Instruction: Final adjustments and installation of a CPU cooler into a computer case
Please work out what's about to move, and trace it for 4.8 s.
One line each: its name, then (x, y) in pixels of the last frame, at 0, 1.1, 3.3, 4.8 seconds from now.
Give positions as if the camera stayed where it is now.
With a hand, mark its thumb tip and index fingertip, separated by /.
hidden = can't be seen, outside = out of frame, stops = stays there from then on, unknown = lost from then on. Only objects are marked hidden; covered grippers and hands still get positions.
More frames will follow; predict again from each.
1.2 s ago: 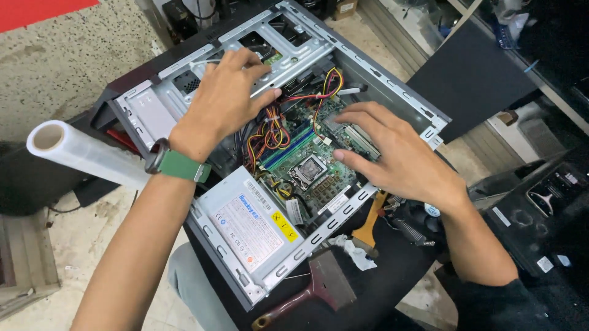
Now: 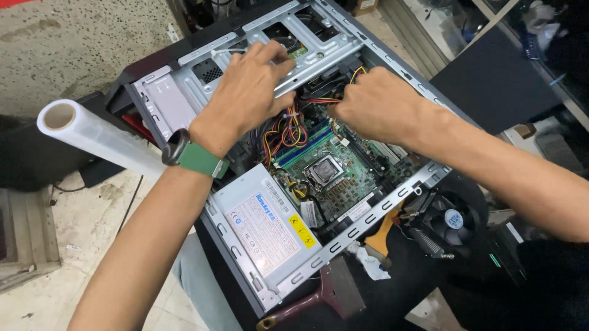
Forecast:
red, yellow and black power cable with white connector: (339, 96) (324, 87) (350, 71) (361, 95)
left hand: (292, 98)/(291, 64) (301, 92)/(305, 88) (337, 78)/(327, 79) (333, 100)/(333, 92)
right hand: (348, 111)/(350, 110) (320, 69)/(329, 74) unknown

